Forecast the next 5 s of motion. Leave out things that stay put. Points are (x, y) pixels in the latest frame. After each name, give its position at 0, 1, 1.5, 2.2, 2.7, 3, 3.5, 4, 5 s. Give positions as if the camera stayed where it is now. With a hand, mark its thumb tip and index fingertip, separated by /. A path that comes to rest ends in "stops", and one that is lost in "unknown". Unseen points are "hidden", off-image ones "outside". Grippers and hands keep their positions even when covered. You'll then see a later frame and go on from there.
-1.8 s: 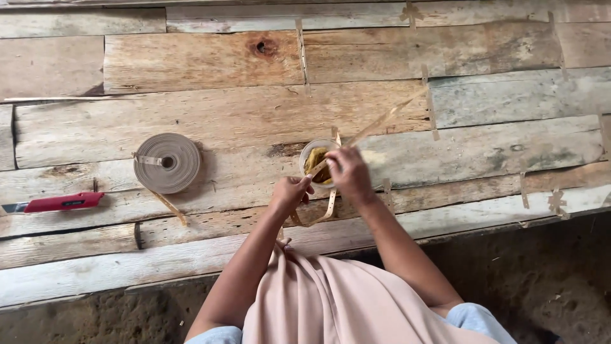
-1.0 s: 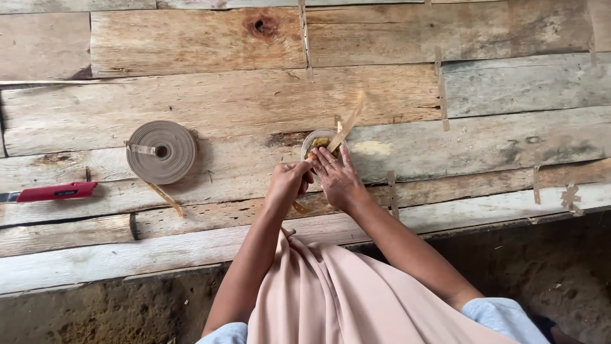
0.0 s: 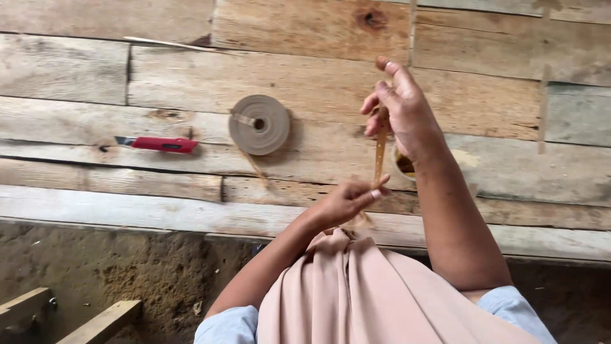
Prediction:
strip of brown perforated paper tape: (380, 153) (272, 163) (317, 55) (324, 39) hidden hidden hidden (312, 30) hidden
left hand: (383, 194)/(389, 195) (288, 117)/(294, 110) (269, 17)/(268, 4) (271, 5)/outside (285, 7)/outside (291, 14)/(289, 0) (289, 7)/outside outside (291, 13)/outside
right hand: (380, 84)/(377, 62) (262, 81)/(261, 90) outside (289, 3)/(290, 9) outside/(297, 9) (298, 5)/(299, 19) outside outside (302, 3)/(305, 9)

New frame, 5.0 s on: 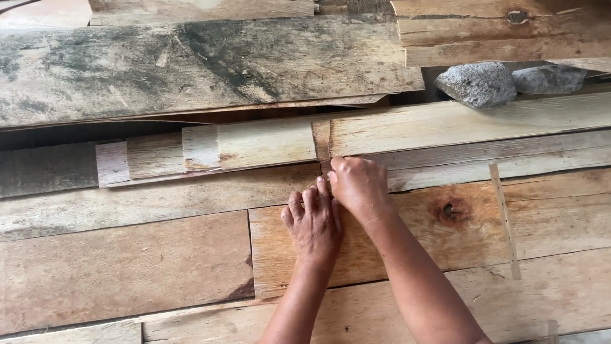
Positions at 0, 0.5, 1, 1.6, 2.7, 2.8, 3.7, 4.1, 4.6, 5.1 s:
strip of brown perforated paper tape: hidden hidden hidden hidden (365, 251) (362, 251) (336, 251) (336, 250) (336, 255) (332, 249)
left hand: (334, 202)/(322, 181) (335, 204)/(326, 174) (326, 196)/(319, 173) (320, 199)/(315, 178) (321, 175)/(325, 182) (314, 170)/(318, 176) (319, 170)/(304, 174) (317, 193)/(322, 176) (323, 194)/(321, 179) (325, 205)/(323, 179)
right hand: (336, 173)/(339, 175) (334, 172)/(340, 174) (337, 188)/(340, 188) (341, 187)/(340, 186) (333, 206)/(331, 201) (332, 211)/(328, 212) (315, 217)/(313, 224) (318, 218)/(313, 226) (322, 223)/(320, 237) (316, 226)/(319, 242)

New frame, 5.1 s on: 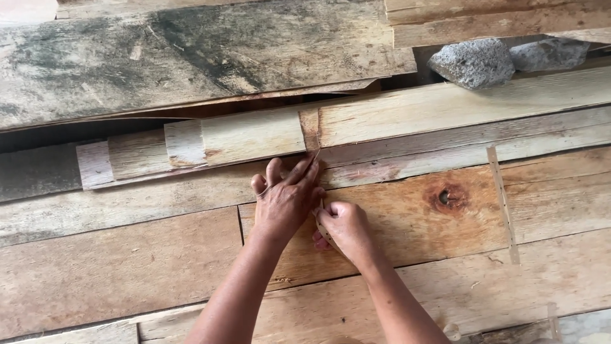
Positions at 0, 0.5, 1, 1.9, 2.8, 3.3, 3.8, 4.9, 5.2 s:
strip of brown perforated paper tape: (328, 238) (322, 218) (356, 229) (433, 252) (446, 248) (447, 246) (448, 267) outside (485, 327)
left hand: (319, 193)/(317, 166) (321, 210)/(316, 166) (323, 211)/(320, 164) (327, 214)/(309, 157) (327, 215)/(313, 183) (332, 210)/(317, 170) (304, 215)/(319, 190) outside outside
right hand: (311, 215)/(314, 231) (321, 218)/(318, 230) (307, 224)/(317, 231) (310, 150)/(363, 147) (334, 173)/(333, 174) (326, 201)/(352, 176) (333, 234)/(348, 223) (507, 294)/(517, 296) (528, 279)/(527, 271)

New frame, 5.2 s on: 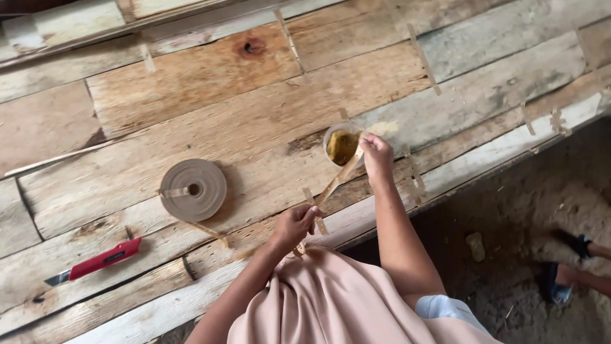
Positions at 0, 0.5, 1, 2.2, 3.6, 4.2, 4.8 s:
strip of brown perforated paper tape: (337, 182) (322, 173) (303, 170) (229, 221) (110, 210) (116, 181) (118, 167)
left hand: (315, 209)/(322, 217) (304, 201)/(312, 207) (298, 182)/(304, 196) (227, 233)/(251, 227) (80, 192)/(50, 163) (78, 134)/(77, 126) (86, 99)/(83, 98)
right hand: (360, 140)/(362, 137) (350, 123)/(351, 122) (348, 136)/(342, 123) (277, 191)/(272, 181) (118, 218)/(121, 213) (125, 202)/(133, 214) (125, 187)/(124, 189)

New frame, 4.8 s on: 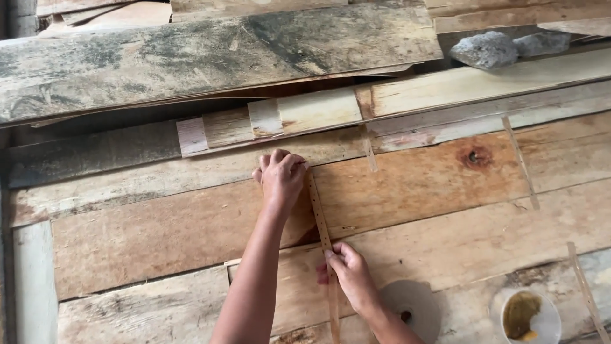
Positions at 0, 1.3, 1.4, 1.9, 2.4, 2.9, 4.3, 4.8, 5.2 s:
strip of brown perforated paper tape: (324, 234) (323, 233) (324, 235) (327, 240) (331, 249) (335, 260) (355, 318) (365, 257) (371, 184)
left hand: (306, 166)/(301, 163) (319, 189)/(311, 159) (321, 194)/(311, 161) (324, 202)/(320, 178) (328, 216)/(325, 197) (333, 230)/(324, 202) (339, 258)/(325, 197) (338, 249)/(324, 186) (340, 254)/(325, 187)
right hand: (328, 255)/(324, 256) (325, 247)/(325, 255) (326, 248)/(325, 255) (327, 248)/(326, 256) (330, 250)/(328, 258) (331, 256)/(330, 260) (333, 263)/(337, 268) (327, 184)/(354, 153) (307, 151)/(339, 120)

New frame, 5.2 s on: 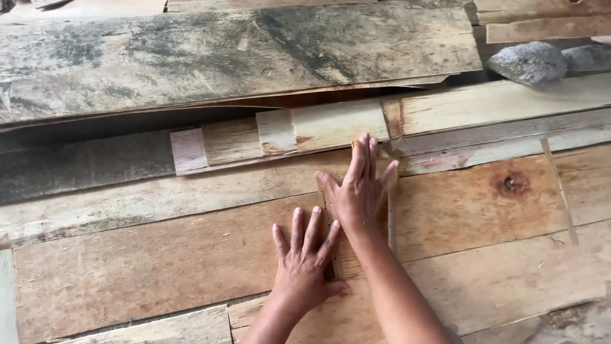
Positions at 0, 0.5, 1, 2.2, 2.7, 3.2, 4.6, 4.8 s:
strip of brown perforated paper tape: (392, 220) (396, 216) (399, 228) (410, 181) (412, 177) (400, 182) outside outside
left hand: (349, 292)/(337, 221) (350, 292)/(336, 221) (347, 292)/(331, 222) (352, 284)/(328, 211) (350, 286)/(328, 216) (339, 282)/(325, 208) outside outside
right hand: (314, 173)/(356, 139) (310, 167)/(351, 129) (324, 215)/(358, 172) (311, 164)/(350, 123) (314, 196)/(350, 147) (330, 248)/(348, 199) outside (516, 337)/(519, 329)

